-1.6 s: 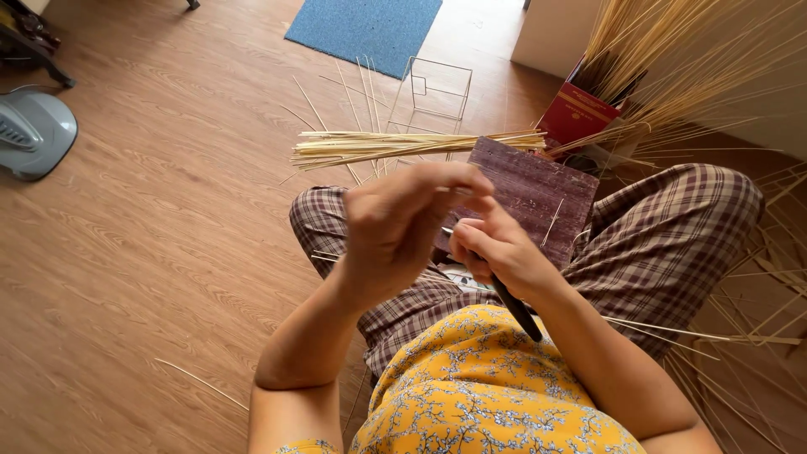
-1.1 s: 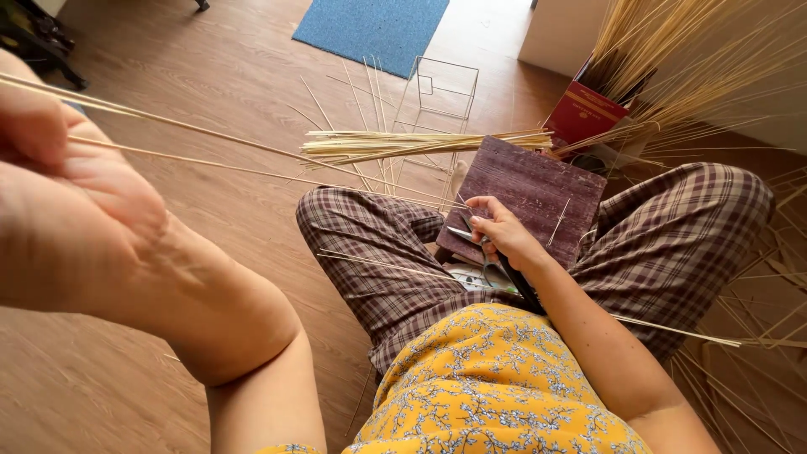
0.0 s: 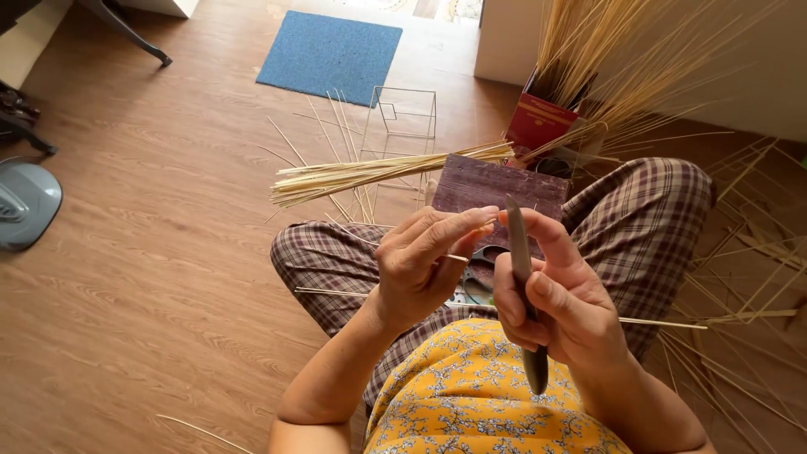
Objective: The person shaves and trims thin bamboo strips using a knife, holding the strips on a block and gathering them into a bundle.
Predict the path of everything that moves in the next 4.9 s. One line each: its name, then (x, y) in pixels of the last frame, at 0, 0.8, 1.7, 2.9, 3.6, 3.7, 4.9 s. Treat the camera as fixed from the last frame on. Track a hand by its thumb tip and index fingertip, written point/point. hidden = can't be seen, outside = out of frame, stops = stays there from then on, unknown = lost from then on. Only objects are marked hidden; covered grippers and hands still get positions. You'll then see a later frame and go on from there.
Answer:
knife with black and red handle: (525, 293) (508, 295) (505, 296) (488, 283) (476, 289) (471, 282) (514, 266)
thin bamboo strip: (489, 224) (481, 236) (477, 242) (465, 221) (411, 214) (399, 198) (203, 73)
left hand: (474, 230)/(485, 207) (473, 242)/(476, 216) (467, 247)/(475, 223) (447, 233)/(460, 214) (408, 179)/(410, 183) (375, 158)/(375, 171) outside/(51, 163)
right hand: (545, 276)/(516, 210) (522, 279)/(496, 223) (518, 278)/(493, 235) (493, 258)/(475, 214) (436, 236)/(426, 212) (431, 233)/(422, 215) (473, 209)/(467, 210)

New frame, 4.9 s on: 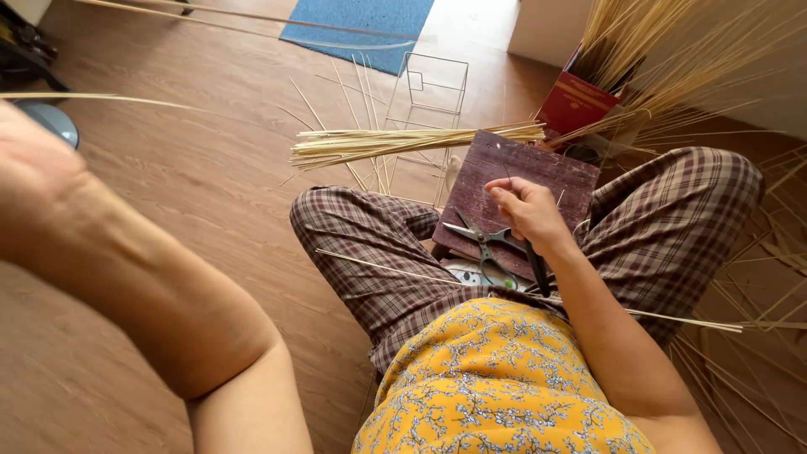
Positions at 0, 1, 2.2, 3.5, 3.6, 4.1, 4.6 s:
knife with black and red handle: (533, 252) (513, 209) (685, 182) (536, 277) (530, 279) stops
thin bamboo strip: (240, 15) (340, 221) (669, 153) (488, 243) (491, 245) (492, 249) (490, 257)
wispy bamboo shavings: hidden (222, 229) (207, 209) (435, 245) (441, 252) (454, 262) (467, 272)
left hand: (1, 45)/(77, 100) (80, 238)/(93, 234) (79, 205)/(125, 178) (484, 197)/(485, 175) (489, 202)/(492, 180) (498, 213)/(501, 193) (491, 218)/(499, 190)
right hand: (498, 191)/(491, 191) (489, 193)/(483, 172) (676, 129)/(674, 128) (549, 246)/(521, 169) (534, 254)/(513, 179) (536, 255)/(508, 202) (532, 253)/(507, 206)

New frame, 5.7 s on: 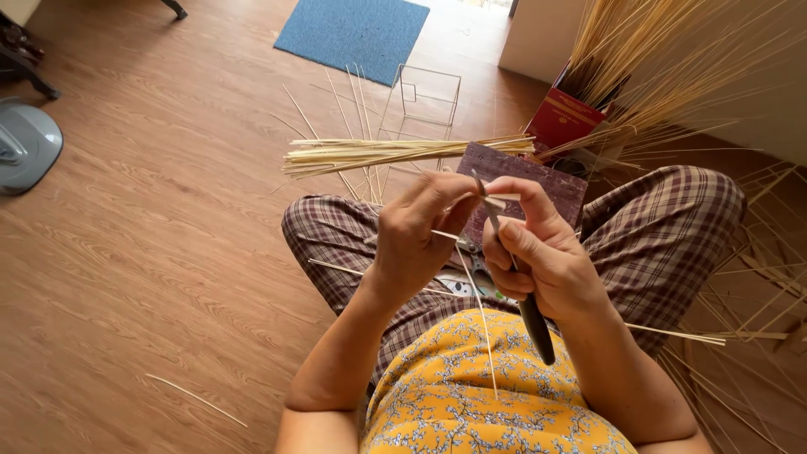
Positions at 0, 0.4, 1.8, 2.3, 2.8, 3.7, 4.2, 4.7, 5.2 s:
knife with black and red handle: (517, 275) (516, 285) (501, 237) (536, 199) (532, 201) (673, 193) (690, 192) (684, 195) (680, 199)
thin bamboo strip: (467, 259) (471, 259) (198, 9) (382, 120) (515, 200) (669, 172) (693, 168) (692, 157) (687, 156)
wispy bamboo shavings: (445, 235) (416, 255) hidden hidden hidden (552, 126) (553, 117) (560, 109) (554, 128)
left hand: (474, 200)/(475, 185) (475, 196)/(476, 182) (16, 30)/(42, 83) unknown
right hand: (515, 225)/(496, 188) (489, 218)/(474, 186) (470, 173)/(459, 175) (508, 160)/(499, 134) (509, 170)/(499, 177) (684, 157)/(665, 147) (701, 174)/(678, 161) (687, 190)/(661, 178) (678, 193)/(653, 180)

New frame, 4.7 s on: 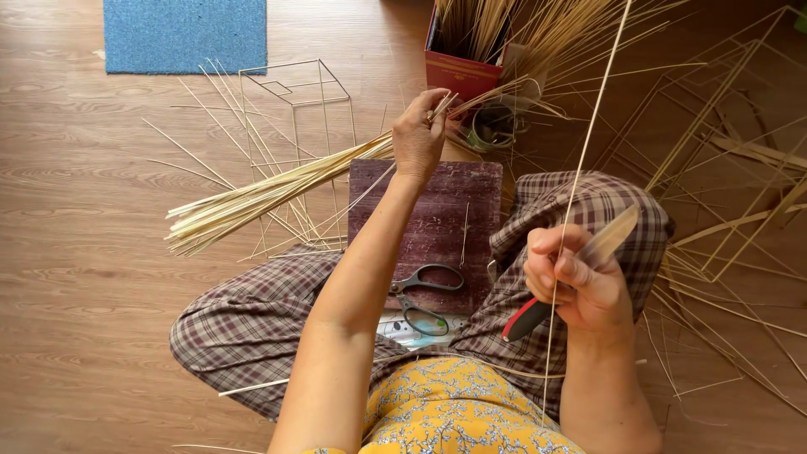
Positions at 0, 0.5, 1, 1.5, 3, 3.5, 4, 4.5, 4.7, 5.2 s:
knife with black and red handle: (571, 272) (569, 271) (519, 282) (402, 338) (523, 376) (525, 423) (547, 392) (576, 387) (580, 387) (557, 372)
thin bamboo strip: (570, 214) (566, 206) (489, 218) (304, 379) (316, 307) hidden hidden hidden hidden hidden
few thin split bamboo strips: (435, 357) (435, 357) (435, 357) (435, 357) (458, 348) (421, 408) (408, 379) (430, 373) (444, 368) (443, 355)
left hand: (444, 104)/(445, 89) (455, 117)/(451, 88) (364, 134)/(393, 107) outside/(97, 327) (430, 331)/(404, 318) outside (347, 434)/(341, 427) (333, 435)/(337, 411) (343, 417)/(341, 398) (277, 252)/(276, 240)
right hand: (573, 264)/(542, 249) (566, 264)/(536, 248) (488, 261)/(469, 247) (349, 341)/(331, 281) (480, 362)/(469, 344) (487, 417)/(470, 399) (495, 380)/(489, 364) (516, 375)/(511, 361) (514, 369)/(510, 349) (529, 334)/(502, 319)

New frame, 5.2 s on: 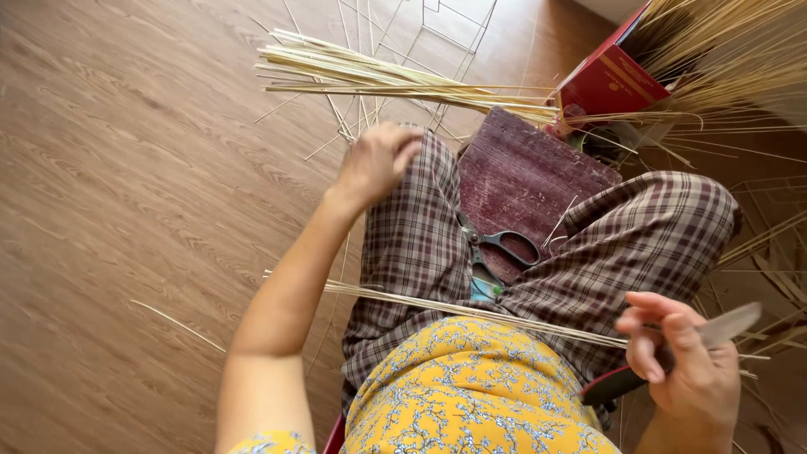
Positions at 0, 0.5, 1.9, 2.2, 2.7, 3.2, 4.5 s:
knife with black and red handle: (668, 356) (576, 303) (560, 317) (552, 310) (549, 304) (552, 305) (529, 282)
thick bundle of bamboo strips: (403, 84) (402, 87) (445, 132) (489, 163) (492, 155) (487, 166) (455, 152)
purple wooden block stool: (523, 189) (523, 189) (523, 189) (523, 189) (523, 189) (509, 205) (478, 174)
left hand: (420, 151)/(422, 141) (427, 93)/(432, 79) (510, 139)/(502, 132) (537, 179)/(545, 162) (545, 180)/(551, 136) (536, 170)/(522, 120) (461, 183)/(470, 138)
right hand: (655, 315)/(625, 295) (577, 291)/(555, 272) (553, 287)/(535, 269) (542, 292)/(530, 272) (531, 288)/(527, 267) (533, 281)/(538, 260) (508, 255)/(505, 238)

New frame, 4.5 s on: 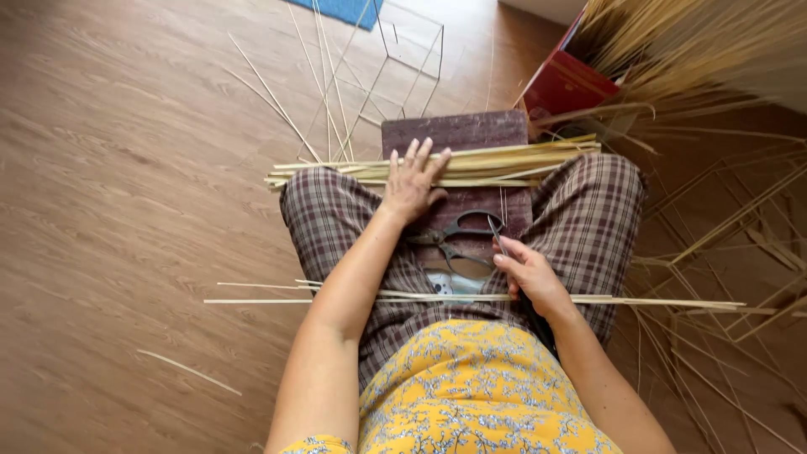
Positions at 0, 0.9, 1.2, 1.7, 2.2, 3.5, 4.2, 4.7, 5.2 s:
knife with black and red handle: (521, 284) (526, 284) (532, 280) (564, 278) (593, 246) (486, 316) (471, 325) (432, 314) (456, 299)
long bamboo strip: hidden hidden (406, 153) (369, 165) (511, 219) (406, 303) (393, 306) (411, 232) (425, 208)
left hand: (445, 195)/(448, 152) (430, 159)/(425, 157) (424, 148)/(414, 157) (363, 177)/(365, 171) (417, 236)/(420, 224) (447, 258)/(444, 240) (444, 233)/(434, 224) (492, 120)/(460, 107) (496, 122)/(494, 136)
right hand: (497, 260)/(493, 244) (507, 254)/(499, 237) (515, 253)/(507, 236) (551, 247)/(541, 228) (606, 211)/(585, 204) (496, 282)/(464, 217) (461, 277)/(428, 225) (402, 272)/(366, 265) (423, 234)/(398, 236)

